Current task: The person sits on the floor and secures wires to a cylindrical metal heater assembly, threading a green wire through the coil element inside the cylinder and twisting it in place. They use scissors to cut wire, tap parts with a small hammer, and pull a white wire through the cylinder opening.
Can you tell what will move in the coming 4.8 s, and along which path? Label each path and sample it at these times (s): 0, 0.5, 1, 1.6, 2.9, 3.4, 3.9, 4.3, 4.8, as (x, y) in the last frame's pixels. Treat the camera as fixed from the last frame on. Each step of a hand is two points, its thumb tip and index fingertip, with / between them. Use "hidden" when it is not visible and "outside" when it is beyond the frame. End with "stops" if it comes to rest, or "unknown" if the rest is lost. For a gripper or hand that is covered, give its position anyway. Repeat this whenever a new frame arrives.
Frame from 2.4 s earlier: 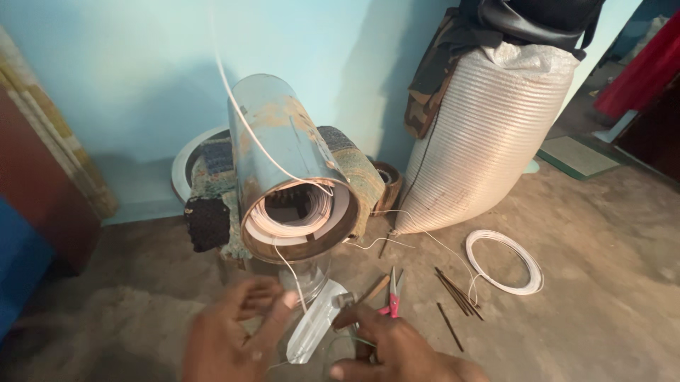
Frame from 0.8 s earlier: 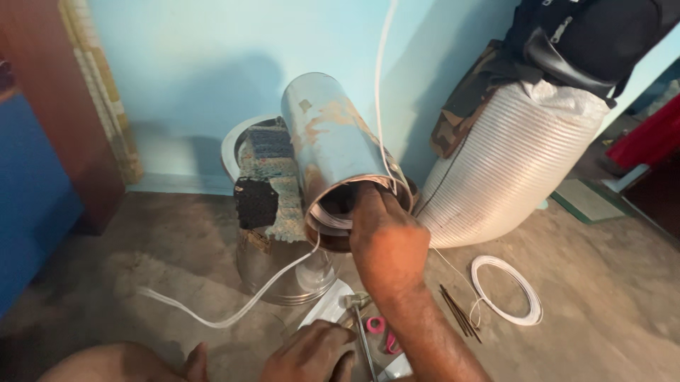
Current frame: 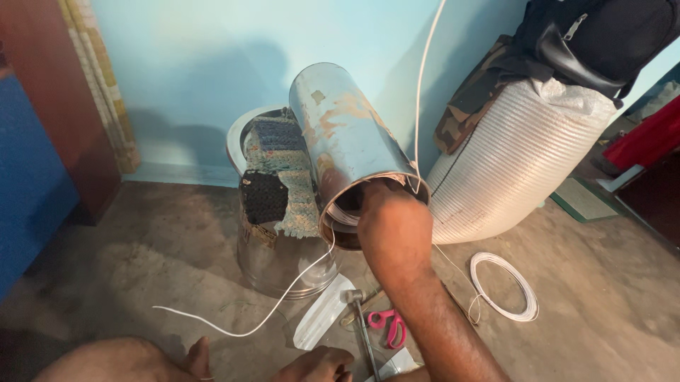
thin green wire: hidden hidden (369, 315) hidden hidden hidden hidden hidden (366, 284)
left hand: (345, 371)/(344, 358) (339, 326)/(337, 305) (317, 336)/(315, 317) (318, 343)/(317, 332) (329, 338)/(327, 319) (355, 249)/(338, 225) (352, 243)/(338, 223) (357, 241)/(344, 230) (351, 290)/(354, 288)
right hand: (372, 199)/(370, 199) (370, 205)/(361, 198) (365, 209)/(353, 197) (373, 205)/(372, 194) (359, 212)/(346, 202) (356, 213)/(349, 198) (355, 214)/(348, 193) (360, 218)/(355, 197) (373, 287)/(368, 268)

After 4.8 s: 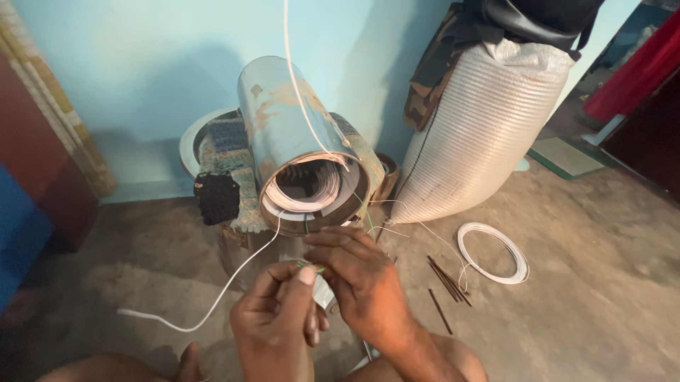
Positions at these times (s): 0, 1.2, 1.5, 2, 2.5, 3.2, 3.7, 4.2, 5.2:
thin green wire: (317, 265) (319, 237) (330, 273) hidden hidden hidden (297, 219) (295, 214) (334, 228)
left hand: (305, 273)/(310, 271) (328, 292)/(334, 284) (336, 297)/(341, 289) (345, 305)/(352, 298) (329, 292)/(328, 284) (318, 253)/(307, 224) (303, 225)/(288, 213) (303, 222)/(295, 216) (308, 269)/(309, 265)
right hand: (321, 267)/(312, 249) (331, 203)/(328, 190) (321, 183)/(324, 190) (321, 189)/(314, 186) (316, 196)/(300, 189) (321, 195)/(308, 188) (314, 196)/(302, 186) (316, 204)/(310, 194) (340, 256)/(331, 256)

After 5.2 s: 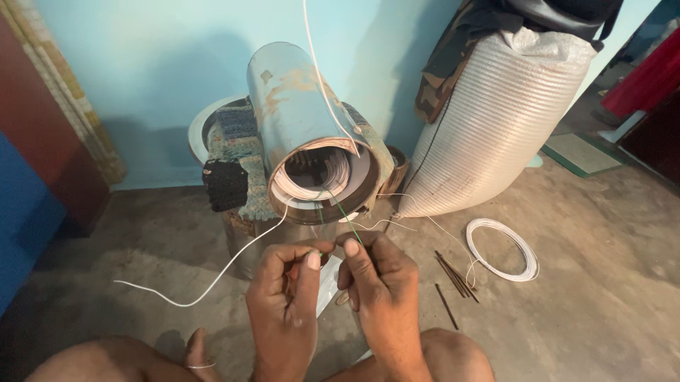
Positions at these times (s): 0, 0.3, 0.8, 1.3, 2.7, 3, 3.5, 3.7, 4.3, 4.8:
thin green wire: (342, 218) (333, 217) (313, 216) (325, 212) (313, 209) (316, 211) (314, 209) (309, 211) (328, 205) (313, 220)
small metal hammer: (363, 318) (363, 318) (363, 318) (363, 318) (363, 318) (363, 318) (363, 318) (363, 318) (356, 296) (353, 287)
left hand: (316, 258)/(316, 254) (299, 254)/(303, 254) (315, 232)/(319, 241) (318, 234)/(327, 228) (292, 206)/(277, 237) (301, 186)/(297, 195) (296, 192)/(297, 198) (301, 190)/(295, 205) (331, 238)/(333, 227) (313, 238)/(321, 227)
right hand: (348, 246)/(338, 245) (351, 249)/(338, 238) (336, 276)/(336, 252) (353, 210)/(341, 232) (341, 233)/(341, 261) (341, 235)/(334, 266) (343, 221)/(346, 251) (335, 241)/(335, 271) (338, 215)/(342, 232) (356, 295)/(362, 295)

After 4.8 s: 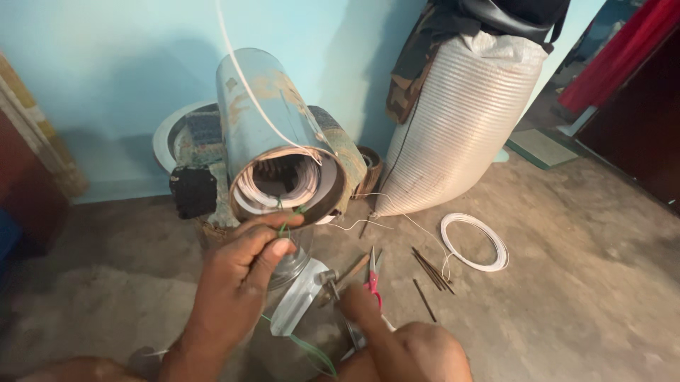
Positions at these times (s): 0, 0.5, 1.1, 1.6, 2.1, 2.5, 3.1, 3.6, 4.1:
thin green wire: (284, 225) (267, 226) (281, 226) (280, 224) (280, 217) (283, 226) (288, 228) (292, 223) (293, 230)
small metal hammer: (334, 289) (364, 245) (367, 235) (386, 248) (278, 207) (273, 204) (292, 203) (309, 196) (305, 208)
white lead wire: (159, 352) (278, 269) (274, 265) (276, 272) (273, 226) (291, 247) stops
left hand: (284, 243)/(292, 231) (244, 250)/(263, 257) (253, 234)/(260, 238) (256, 236)/(259, 242) (260, 241)/(264, 249) (272, 254)/(282, 257) (264, 241)/(268, 247) (269, 234)/(275, 247) (271, 235)/(283, 243)
right hand: (336, 296)/(342, 295) (362, 271)/(352, 276) (311, 278)/(309, 270) (333, 294)/(298, 300) (282, 233)/(260, 268) (272, 250)/(253, 288) (318, 275)/(332, 261) (331, 237)/(351, 228) (336, 253)/(358, 248)

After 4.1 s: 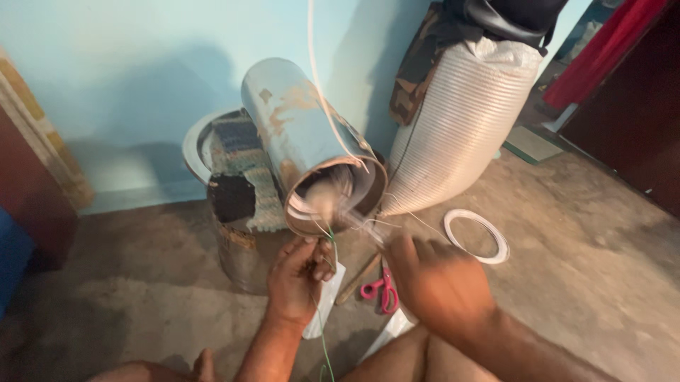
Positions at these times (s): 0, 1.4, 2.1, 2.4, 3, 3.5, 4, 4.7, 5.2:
thin green wire: (328, 233) (327, 232) (332, 195) (335, 229) (338, 225) (324, 229) (321, 222) (328, 227) (320, 231)
small metal hammer: (346, 212) (352, 300) (336, 325) stops
left hand: (308, 239)/(319, 246) (338, 255)/(341, 245) (345, 211)/(339, 209) (356, 238)/(340, 244) (320, 249)/(310, 247) (330, 241)/(321, 239) (325, 233)/(320, 233) (328, 239)/(324, 235) (316, 256)/(310, 264)
right hand: (383, 254)/(403, 248) (357, 317)/(362, 316) (330, 232)/(331, 220) (345, 233)/(341, 227) (346, 231)/(346, 225) (321, 212)/(323, 208) (328, 206)/(331, 200) (339, 192)/(334, 207) (324, 179)/(315, 192)

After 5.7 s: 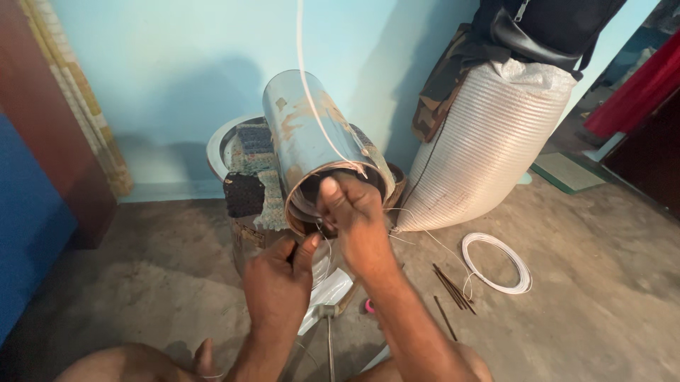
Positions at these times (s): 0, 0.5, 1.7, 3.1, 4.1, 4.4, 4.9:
thin green wire: (324, 236) (300, 244) (332, 220) (325, 220) (320, 228) (322, 229) (326, 225)
left hand: (318, 237)/(299, 265) (307, 248)/(304, 261) (323, 235)/(327, 213) (309, 253)/(298, 269) (315, 236)/(313, 242) (317, 245)/(319, 242) (315, 240)/(324, 256)
right hand: (320, 187)/(318, 212) (306, 250)/(320, 240) (335, 247)/(333, 239) (347, 205)/(345, 196) (339, 226)/(352, 234) (336, 233)/(343, 224) (330, 263)/(338, 254)

